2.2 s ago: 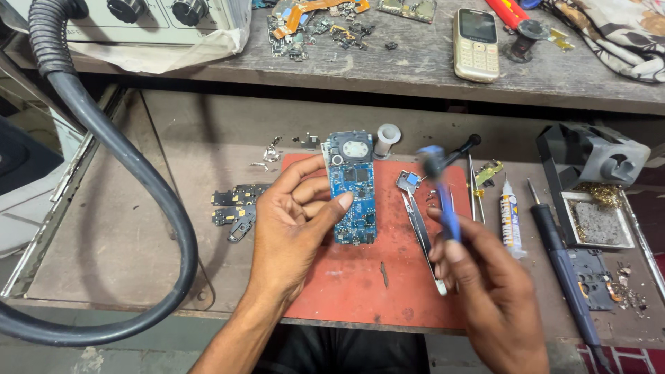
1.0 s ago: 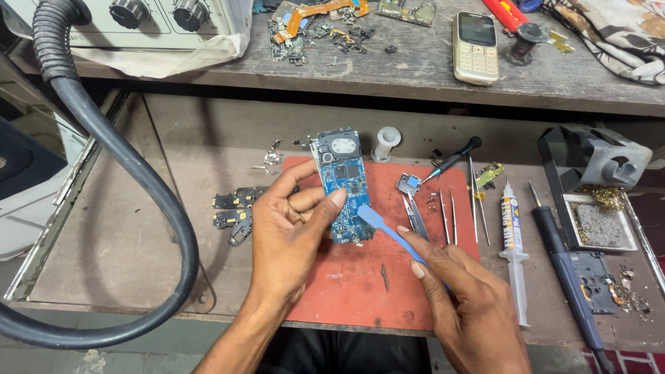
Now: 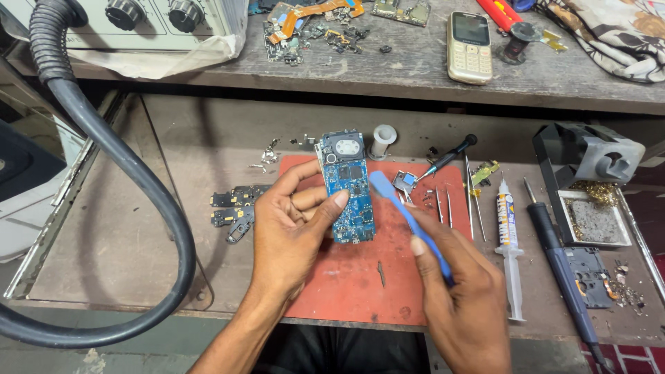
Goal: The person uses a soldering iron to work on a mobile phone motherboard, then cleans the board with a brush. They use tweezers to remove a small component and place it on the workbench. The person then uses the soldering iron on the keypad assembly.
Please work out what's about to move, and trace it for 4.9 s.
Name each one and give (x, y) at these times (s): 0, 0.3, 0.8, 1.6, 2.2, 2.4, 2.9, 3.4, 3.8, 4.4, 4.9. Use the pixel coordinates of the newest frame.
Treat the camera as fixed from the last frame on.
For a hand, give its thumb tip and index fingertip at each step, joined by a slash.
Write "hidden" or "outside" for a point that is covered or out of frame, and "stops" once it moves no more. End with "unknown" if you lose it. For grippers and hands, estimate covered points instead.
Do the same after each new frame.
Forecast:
blue phone motherboard: (347, 187) (347, 186) (348, 189) (353, 192) (359, 198) (358, 196) (347, 190) (347, 192) stops
blue toothbrush: (426, 239) (429, 263) (423, 269) (425, 262) (438, 258) (425, 261) (451, 289) (437, 270) (443, 263) (443, 258) (449, 247)
left hand: (344, 197)/(334, 163) (345, 197)/(333, 160) (343, 197)/(335, 158) (348, 202)/(343, 164) (353, 207)/(349, 172) (353, 206)/(349, 169) (343, 198)/(336, 162) (344, 200)/(338, 163) stops
right hand: (417, 243)/(415, 210) (421, 264)/(418, 254) (396, 251)/(395, 251) (392, 234)/(397, 244) (411, 224)/(416, 234) (394, 232)/(402, 243) (408, 251)/(418, 257) (396, 245)/(401, 246) (402, 240)/(411, 242) (394, 245)/(402, 239) (402, 241)/(412, 238)

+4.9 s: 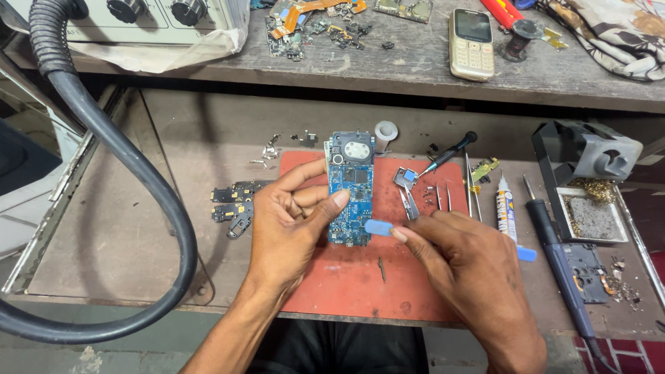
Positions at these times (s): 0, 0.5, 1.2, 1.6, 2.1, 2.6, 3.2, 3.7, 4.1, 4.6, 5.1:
blue phone motherboard: (351, 189) (363, 194) (357, 192) (358, 194) (358, 195) (362, 196) (366, 196) (398, 213) (385, 217) (378, 211) (373, 211)
blue toothbrush: (447, 242) (432, 242) (461, 264) (433, 252) (475, 259) (419, 262) (396, 259) (420, 303) (419, 292) (407, 296) (406, 300)
left hand: (345, 199)/(339, 158) (355, 205)/(353, 166) (352, 202)/(349, 165) (353, 201)/(351, 166) (351, 204)/(347, 168) (353, 207)/(350, 168) (346, 199)/(357, 167) (355, 202)/(357, 184) (355, 204)/(345, 174) (352, 202)/(344, 172) (348, 203)/(338, 171)
right hand: (400, 237)/(410, 233) (381, 245)/(395, 240) (424, 247)/(428, 241) (394, 240)/(399, 233) (439, 237)/(444, 232) (394, 240)/(399, 213) (347, 254)/(386, 203) (434, 260)/(367, 229) (419, 255)/(359, 233) (398, 259)/(358, 236) (385, 258)/(357, 239)

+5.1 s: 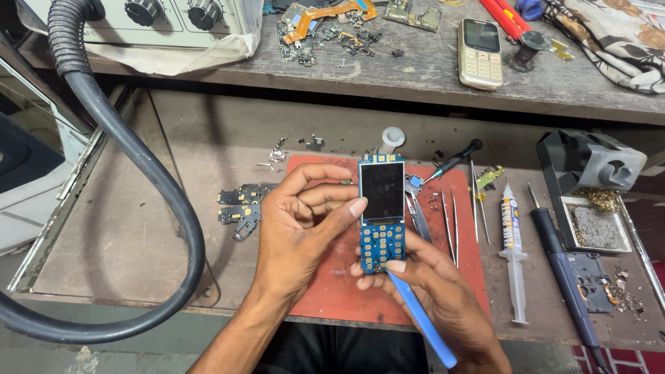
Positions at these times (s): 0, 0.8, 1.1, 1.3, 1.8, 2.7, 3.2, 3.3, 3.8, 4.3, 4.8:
blue phone motherboard: (382, 214) (377, 207) stops
blue toothbrush: (414, 303) (410, 310) (412, 310) (414, 310) (415, 310) (411, 300) (415, 291) stops
left hand: (358, 206)/(348, 174) (356, 201)/(348, 165) (354, 200)/(349, 162) (352, 199)/(348, 162) (351, 198)/(348, 161) (346, 198)/(345, 160) (348, 201)/(348, 164) stops
right hand: (393, 261)/(365, 242) (388, 261)/(367, 237) (386, 263)/(366, 235) (387, 262)/(366, 234) (389, 264)/(366, 238) (393, 254)/(369, 238) (397, 240)/(380, 229) (396, 241)/(381, 230) (396, 239)/(385, 228) stops

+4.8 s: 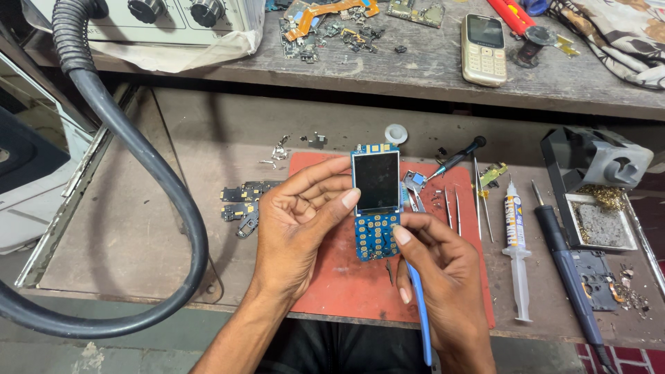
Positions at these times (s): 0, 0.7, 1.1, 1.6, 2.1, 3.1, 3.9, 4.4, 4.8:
blue toothbrush: (418, 288) (417, 290) (421, 291) (421, 291) (423, 268) (491, 250) (474, 242) stops
left hand: (354, 200)/(351, 160) (355, 201)/(352, 162) (356, 201)/(354, 163) (363, 206)/(359, 159) (359, 202)/(352, 153) (356, 203)/(347, 160) (356, 206)/(345, 162) (357, 209)/(345, 165) (358, 216)/(350, 172)
right hand: (400, 233)/(389, 226) (398, 231)/(387, 225) (396, 233)/(385, 226) (397, 232)/(385, 225) (408, 228)/(395, 208) (471, 227)/(487, 190) (445, 241)/(467, 224) (447, 240)/(459, 219) (447, 240)/(459, 217)

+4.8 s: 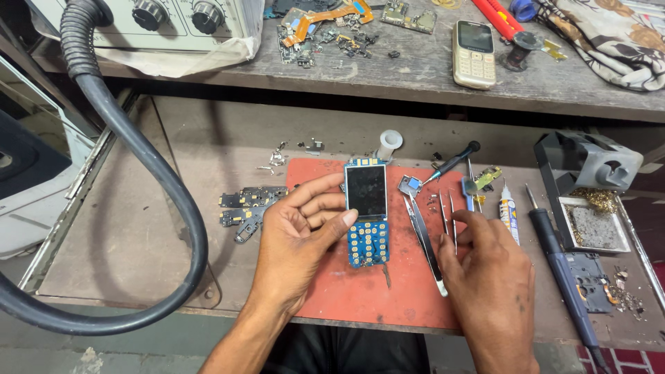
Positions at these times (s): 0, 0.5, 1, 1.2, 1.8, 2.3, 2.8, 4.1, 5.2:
blue phone motherboard: (367, 213) (386, 211) (397, 219) (404, 218) (404, 213) (392, 211) (364, 212) (350, 209) (353, 216)
left hand: (356, 218)/(347, 175) (379, 222)/(377, 183) (362, 230)/(371, 194) (310, 201)/(312, 174) (265, 179)/(268, 218) (332, 227)/(333, 186) (348, 223)/(349, 181) (333, 216)/(334, 183) (332, 227)/(335, 191)
right hand: (443, 241)/(454, 218) (381, 252)/(394, 208) (397, 249)/(392, 214) (401, 246)/(395, 214) (401, 241)/(399, 204) (392, 241)/(391, 204) (371, 245)/(375, 200) (350, 273)/(368, 201) (349, 278)/(374, 205)

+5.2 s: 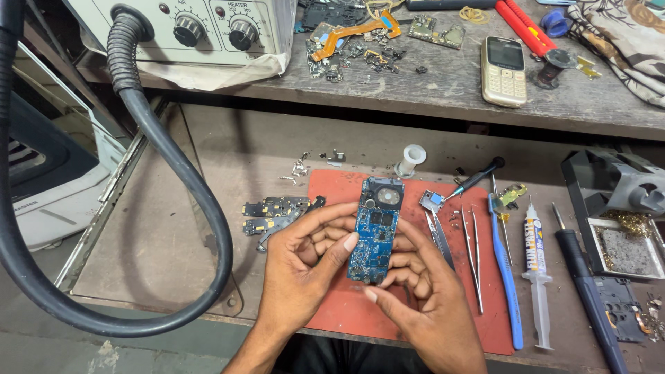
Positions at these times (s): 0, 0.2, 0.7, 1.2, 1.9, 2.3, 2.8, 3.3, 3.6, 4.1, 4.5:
blue phone motherboard: (375, 231) (378, 238) (390, 240) (386, 237) (374, 250) (373, 251) (374, 249) (382, 256) (377, 243) (378, 247) (384, 256)
black fine-tipped tweezers: (473, 260) (473, 260) (473, 260) (473, 260) (479, 253) (483, 252) (524, 258) (440, 256) (507, 271) (497, 300) (481, 303)
left hand: (355, 242)/(359, 206) (357, 246)/(362, 214) (396, 255)/(381, 190) (395, 254)/(387, 196) (363, 235)/(384, 205) (364, 238)/(385, 205) (365, 238)/(385, 203) (373, 250)/(395, 203) (387, 262)/(379, 190) (395, 269)/(377, 192) (399, 270)/(383, 195)
right hand: (370, 293)/(396, 219) (381, 278)/(403, 221) (393, 276)/(410, 227) (397, 280)/(410, 232) (469, 272)/(478, 250) (480, 268)/(485, 242) (534, 256)/(542, 251) (415, 268)/(423, 259) (462, 261)/(453, 246) (462, 280)/(459, 263) (448, 284)/(452, 267)

